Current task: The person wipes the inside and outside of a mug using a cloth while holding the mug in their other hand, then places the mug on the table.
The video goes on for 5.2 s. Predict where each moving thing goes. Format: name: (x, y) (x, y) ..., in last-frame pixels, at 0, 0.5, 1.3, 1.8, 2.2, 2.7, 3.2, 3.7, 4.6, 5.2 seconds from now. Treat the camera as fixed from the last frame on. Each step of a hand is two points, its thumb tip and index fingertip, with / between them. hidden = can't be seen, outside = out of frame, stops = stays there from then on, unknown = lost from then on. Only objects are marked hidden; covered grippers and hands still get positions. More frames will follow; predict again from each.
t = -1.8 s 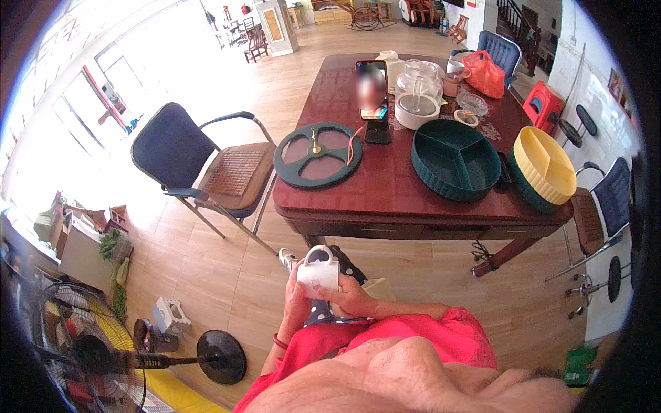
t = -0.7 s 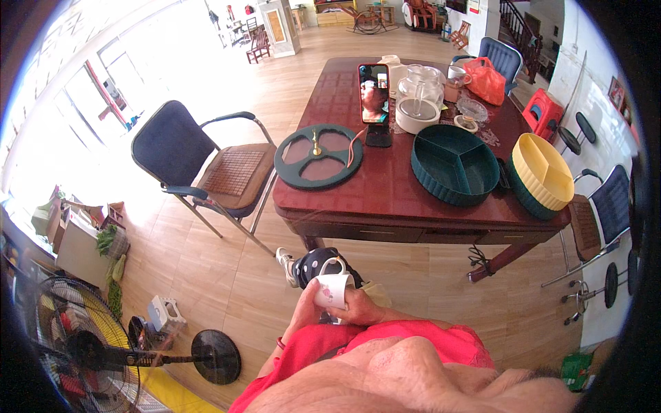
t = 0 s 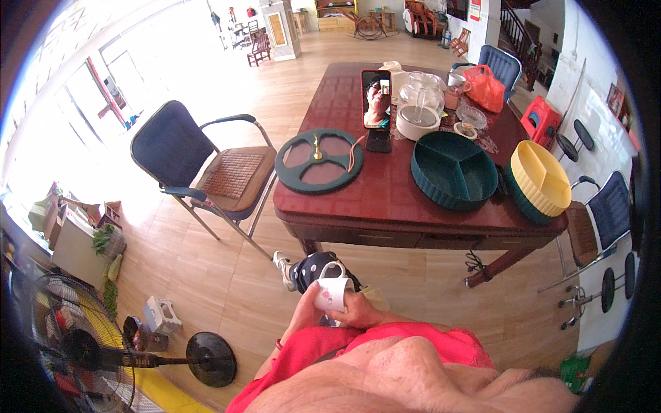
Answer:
white mug with pink flowers: (332, 292) (332, 291) (332, 291) (334, 294) (333, 292) (336, 292) (340, 292) (327, 291) (317, 283) (315, 282)
left hand: (314, 283)/(331, 283) (315, 282)/(331, 282) (316, 282)/(332, 282) (318, 282)/(334, 281) (318, 283)/(332, 284) (321, 282)/(331, 281) (324, 281)/(334, 280) (307, 282)/(319, 271) (297, 280)/(310, 266) (286, 280)/(307, 263)
right hand: (327, 313)/(327, 296) (327, 312)/(327, 294) (328, 311)/(327, 292) (331, 312)/(331, 293) (331, 313)/(331, 295) (332, 312)/(333, 290) (335, 311)/(336, 294) (323, 309)/(319, 292) (315, 304)/(311, 285) (315, 311)/(312, 285)

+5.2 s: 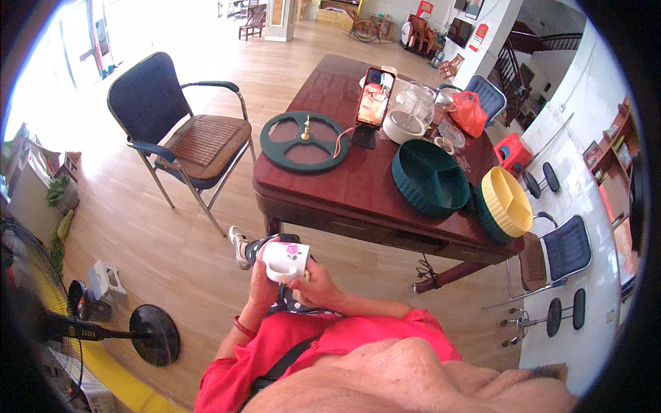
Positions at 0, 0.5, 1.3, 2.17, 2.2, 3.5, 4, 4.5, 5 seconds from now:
white mug with pink flowers: (286, 261) (284, 259) (289, 258) (295, 257) (294, 258) (293, 259) (298, 266) (302, 268) (304, 272)
left hand: (258, 256)/(279, 241) (259, 261)/(278, 245) (273, 263)/(283, 250) (283, 266)/(286, 253) (283, 266)/(286, 253) (282, 268)/(283, 250) (292, 272)/(288, 247) (294, 273)/(293, 251) (295, 274)/(295, 253)
right hand: (285, 292)/(282, 265) (286, 278)/(278, 260) (286, 282)/(286, 258) (295, 273)/(293, 256) (295, 273)/(293, 256) (293, 275)/(292, 260) (297, 282)/(295, 265) (301, 291)/(299, 272) (299, 295)/(295, 283)

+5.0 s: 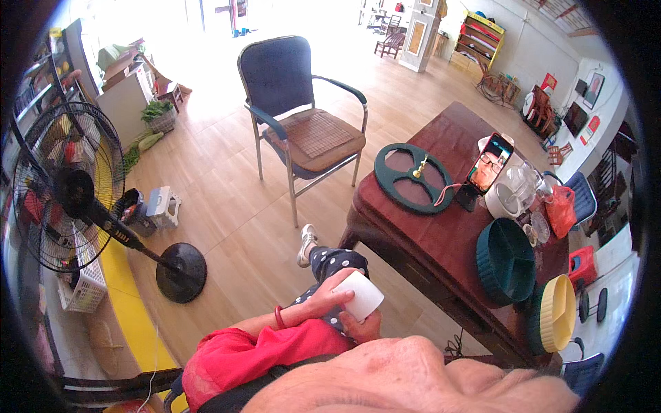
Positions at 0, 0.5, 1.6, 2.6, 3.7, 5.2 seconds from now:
white mug with pink flowers: (359, 295) (357, 293) (345, 293) (343, 286) (355, 287) (364, 289)
pale yellow cloth: hidden hidden hidden (366, 311) hidden (352, 329)
left hand: (352, 293)/(361, 275) (347, 281)/(359, 276) (339, 269)/(352, 277) (332, 260)/(353, 265) (340, 266)/(360, 264) (352, 282)/(362, 271)
right hand: (344, 312)/(346, 301) (338, 314)/(344, 293) (330, 316)/(334, 291) (374, 312)/(378, 306) (337, 306)/(347, 283) (347, 305)/(350, 290)

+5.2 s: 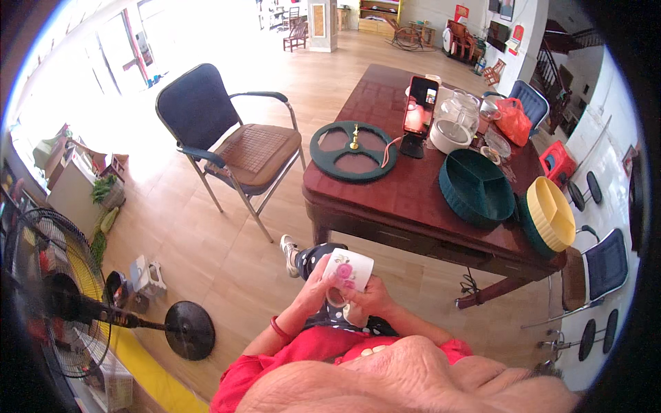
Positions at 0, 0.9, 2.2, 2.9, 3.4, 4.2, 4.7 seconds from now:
right hand: (339, 293)/(337, 278) (326, 305)/(319, 284) (345, 296)/(345, 281) (341, 292)/(336, 274) (342, 291)/(334, 272) (338, 299)/(334, 277) (334, 303)/(329, 280)

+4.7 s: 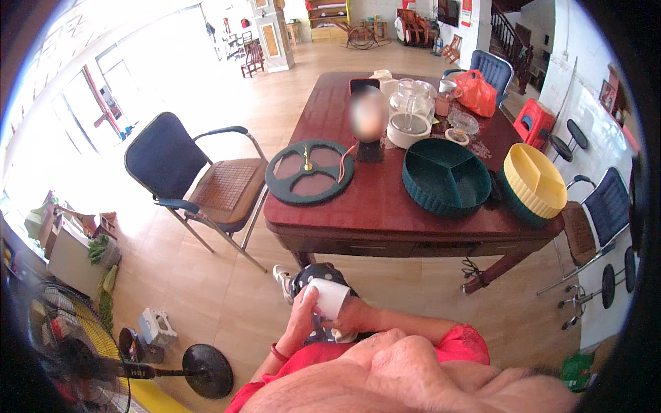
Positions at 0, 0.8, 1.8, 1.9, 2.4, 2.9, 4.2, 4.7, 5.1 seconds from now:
white mug with pink flowers: (327, 298) (329, 296) (321, 298) (321, 297) (311, 287) (311, 280) (321, 289) (338, 294) (342, 299)
pale yellow cloth: (344, 331) (345, 324) (323, 277) (325, 276) (318, 278) (326, 271) (338, 281) (356, 269) (356, 267)
left hand: (312, 289)/(323, 285) (317, 293)/(314, 283) (298, 285)/(306, 296) (304, 286)/(313, 296) (298, 289)/(308, 290) (309, 286)/(318, 288) (304, 290)/(306, 300) (305, 294)/(306, 310) (308, 286)/(309, 302)
right hand: (321, 325)/(313, 304) (326, 316)/(324, 295) (332, 308)/(326, 284) (327, 310)/(319, 290) (320, 306)/(314, 292) (319, 293)/(325, 265) (327, 293)/(338, 259) (360, 292)/(336, 257) (370, 277)/(337, 276)

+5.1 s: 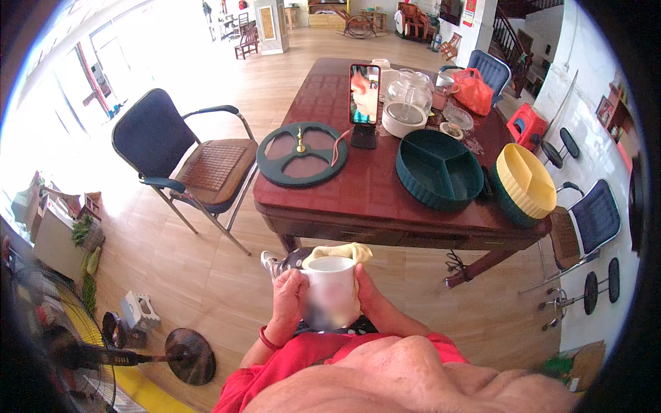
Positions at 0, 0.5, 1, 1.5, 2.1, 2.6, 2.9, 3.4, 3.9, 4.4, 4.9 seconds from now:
white mug with pink flowers: (330, 285) (320, 293) (319, 285) (321, 284) (309, 280) (304, 279) (293, 279) (295, 273) (296, 275) (301, 274) (298, 282)
pale yellow cloth: (346, 253) (327, 280) (325, 293) (327, 318) (322, 314) (316, 312) (318, 297) (314, 292) (320, 282) (329, 280) (326, 288)
left hand: (297, 271)/(297, 287) (313, 283)/(308, 292) (324, 277)/(310, 277) (305, 273)/(305, 255) (295, 277)/(293, 256) (286, 271)/(293, 253) (259, 272)/(283, 249) (267, 266)/(286, 249) (281, 286)/(286, 252) (284, 282)/(295, 255) (273, 275)/(293, 259)
right hand: (360, 264)/(326, 261) (319, 297)/(319, 274) (314, 305)/(314, 290) (311, 308)/(299, 288) (303, 310)/(295, 291) (299, 311)/(291, 289) (289, 309)/(283, 291) (289, 303)/(287, 277) (298, 293)/(295, 275) (306, 292)/(301, 275) (306, 294)/(304, 283)

